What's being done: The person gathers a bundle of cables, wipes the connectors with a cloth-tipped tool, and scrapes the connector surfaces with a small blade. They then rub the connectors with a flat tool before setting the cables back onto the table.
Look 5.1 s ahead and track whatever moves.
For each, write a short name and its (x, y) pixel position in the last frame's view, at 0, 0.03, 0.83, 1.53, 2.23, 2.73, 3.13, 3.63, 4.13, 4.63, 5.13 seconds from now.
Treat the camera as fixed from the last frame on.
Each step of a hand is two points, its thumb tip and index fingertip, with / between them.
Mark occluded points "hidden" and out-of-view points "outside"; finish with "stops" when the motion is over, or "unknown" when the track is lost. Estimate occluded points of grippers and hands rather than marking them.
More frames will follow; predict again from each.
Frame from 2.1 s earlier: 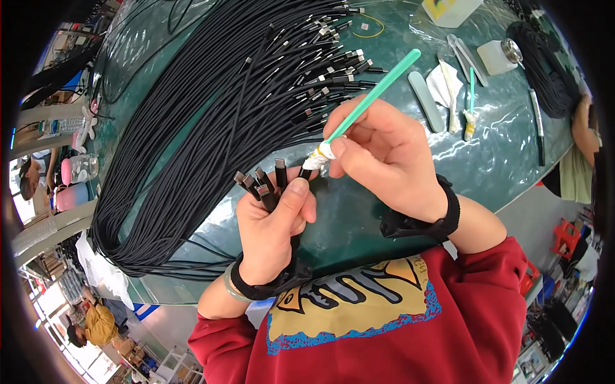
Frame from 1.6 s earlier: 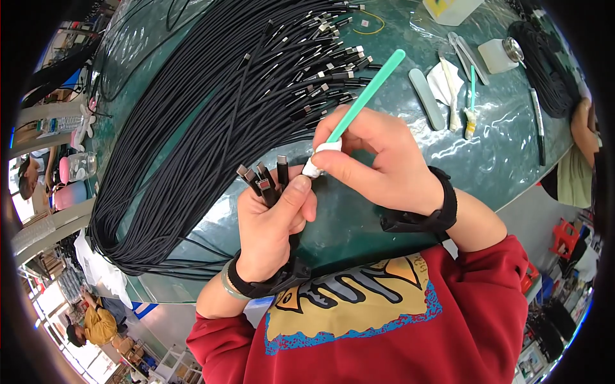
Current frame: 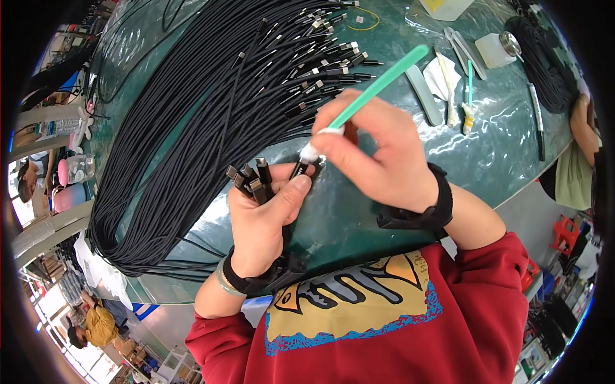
bundle of black USB cables: (261, 187) (262, 187) (260, 188) (265, 196) (260, 183) (268, 182) (257, 185) (256, 189) (258, 200) stops
green brush with white cloth wrap: (365, 99) (371, 95) (363, 103) (368, 101) (363, 105) (369, 129) stops
small blade with white wrapped handle: (447, 87) (447, 87) (447, 87) (447, 87) (447, 87) (451, 84) (453, 82) (503, 75) (257, 297) (264, 295) (312, 271)
left hand: (303, 181)/(306, 170) (302, 182)/(305, 171) (303, 183)/(306, 173) (303, 183)/(298, 171) (292, 178)/(303, 170) (297, 177)/(304, 164) (288, 179)/(299, 170) (290, 177)/(299, 180) (295, 189)/(301, 184) (299, 190)/(293, 203) (301, 189)/(300, 192)
right hand: (323, 143)/(322, 131) (322, 143)/(321, 131) (320, 141)/(320, 135) (327, 136)/(329, 131) (325, 137)/(328, 130) (434, 69)/(447, 67) (444, 72)/(447, 59) (482, 56)/(467, 38) (345, 211)/(331, 197) (331, 197)/(320, 187) (327, 195)/(321, 186)

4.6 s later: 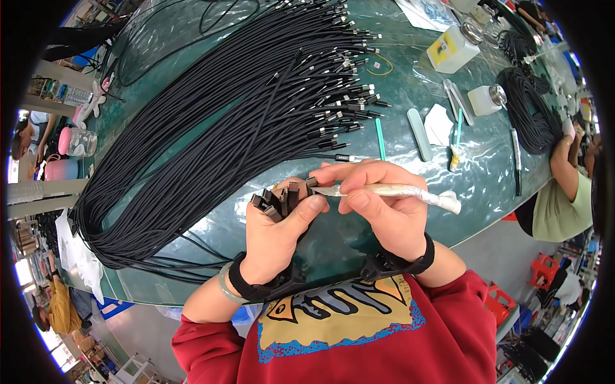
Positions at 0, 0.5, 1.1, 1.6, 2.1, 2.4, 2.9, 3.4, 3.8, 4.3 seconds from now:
bundle of black USB cables: (283, 202) (284, 201) (284, 200) (280, 199) (283, 198) (273, 194) (275, 197) (276, 198) (276, 197) (278, 191)
small blade with white wrapped handle: (389, 191) (391, 196) (404, 189) (394, 193) (402, 187) (406, 174) (397, 192) (397, 195) (402, 192) (406, 187)
left hand: (319, 196)/(311, 208) (320, 196)/(317, 199) (320, 197)/(317, 205) (318, 196)/(314, 200) (321, 195)/(322, 193) (314, 190)/(315, 176) (308, 189)/(323, 178) stops
right hand: (359, 194)/(344, 190) (351, 196)/(343, 191) (358, 187)/(350, 190) (351, 194)/(342, 189) (356, 190)/(345, 180) (380, 168)/(363, 172) (364, 192)/(351, 188) (357, 191)/(344, 191) (357, 189)/(345, 181) (375, 181)/(359, 174)

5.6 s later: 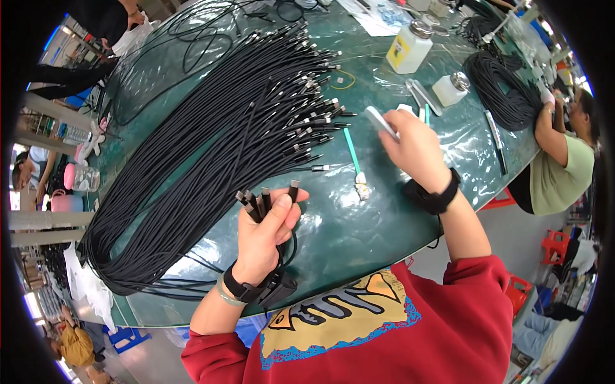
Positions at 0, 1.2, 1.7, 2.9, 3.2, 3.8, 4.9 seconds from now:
bundle of black USB cables: (260, 204) (271, 219) (254, 218) (294, 256) (267, 233) (297, 213) (279, 216)
pale blue flat file: (386, 127) (292, 175) (327, 197) (292, 169) (324, 170) (336, 172) (325, 214)
left hand: (284, 196)/(299, 193) (301, 210)/(311, 212) (302, 222)/(297, 210) (310, 232)/(308, 218) (303, 223)/(298, 212) (328, 216)/(324, 202) (311, 221)/(312, 223)
right hand: (383, 135)/(386, 124) (302, 181)/(286, 172) (336, 202)/(319, 173) (297, 168)/(287, 152) (325, 173)/(315, 148) (344, 165)/(333, 156) (329, 220)/(318, 201)

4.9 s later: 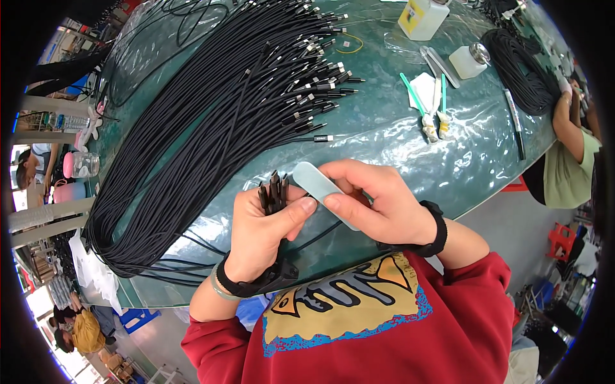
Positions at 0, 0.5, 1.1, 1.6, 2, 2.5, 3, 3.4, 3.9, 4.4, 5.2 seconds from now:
bundle of black USB cables: (274, 195) (271, 202) (265, 184) (277, 196) (279, 196) (264, 191) (246, 182) (280, 193) (258, 186) (264, 201) (283, 214)
pale blue flat file: (326, 194) (309, 168) (337, 160) (285, 140) (291, 137) (294, 156) (316, 179) (314, 132) (355, 157) (329, 172) (280, 149)
left hand: (309, 202)/(311, 203) (303, 202)/(303, 203) (292, 183)/(303, 184) (301, 194)/(310, 205) (301, 193)/(310, 210) (286, 184)/(300, 196) (276, 179)/(291, 181) (307, 193)/(317, 184) (271, 171)/(303, 163) (301, 192)/(311, 194) (314, 206)/(319, 200)
right hand: (330, 201)/(317, 179) (311, 172)/(299, 149) (338, 160)/(323, 143) (291, 151)/(280, 132) (295, 146)/(287, 127) (304, 169)/(295, 145) (323, 185)/(311, 157) (312, 132)/(304, 121) (356, 154)/(341, 143) (337, 179)/(323, 153) (289, 156)/(280, 133)

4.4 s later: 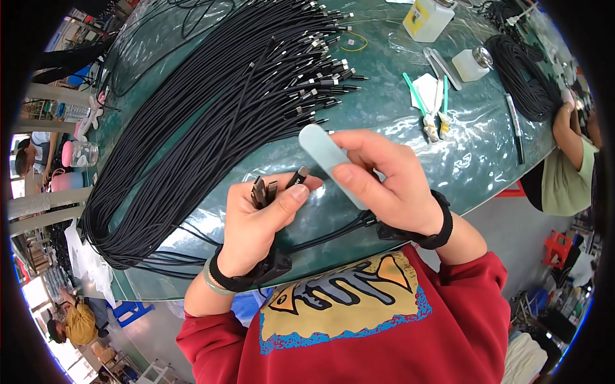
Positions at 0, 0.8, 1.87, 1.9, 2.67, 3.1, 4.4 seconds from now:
bundle of black USB cables: (265, 192) (283, 206) (261, 187) (262, 187) (280, 203) (263, 188) (260, 182)
pale blue flat file: (332, 165) (282, 140) (321, 162) (317, 168) (292, 125) (303, 159) (360, 147)
left hand: (303, 185)/(312, 188) (315, 200)/(320, 194) (287, 174)/(303, 188) (287, 175)/(304, 189) (309, 187)/(319, 200) (292, 178)/(311, 199) (287, 176)/(314, 166)
right hand: (340, 172)/(327, 146) (293, 147)/(285, 125) (329, 164)/(317, 141) (326, 167)/(313, 145) (298, 130)/(291, 116) (310, 174)/(302, 142) (361, 148)/(354, 137)

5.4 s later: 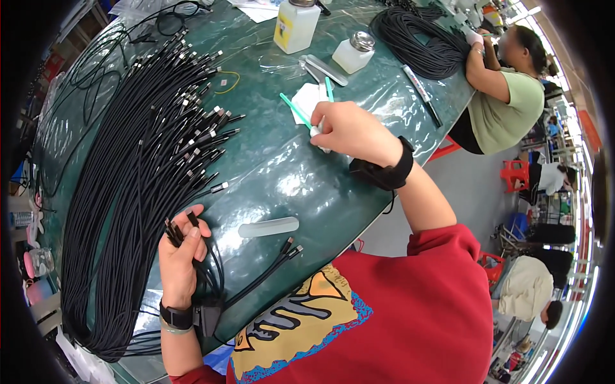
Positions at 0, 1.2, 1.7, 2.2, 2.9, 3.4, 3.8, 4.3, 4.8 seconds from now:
green brush with yellow-stained cloth wrap: (330, 94) (189, 172) (190, 160) (193, 165) (192, 169) (194, 155) (194, 176) (197, 167) (212, 127)
left hand: (196, 227)/(199, 208) (198, 229)/(207, 211) (198, 229)/(208, 211) (199, 228)/(208, 212) (208, 226)/(203, 217) (207, 228)/(205, 216) (203, 227)/(208, 217) (188, 224)/(202, 215) (206, 234)/(221, 221)
right hand: (319, 136)/(324, 126) (199, 211)/(192, 200) (196, 203)/(190, 192) (198, 201)/(193, 189) (199, 203)/(194, 188) (202, 205)/(196, 192) (199, 200)/(191, 185) (197, 201)/(191, 189) (208, 168)/(208, 151)

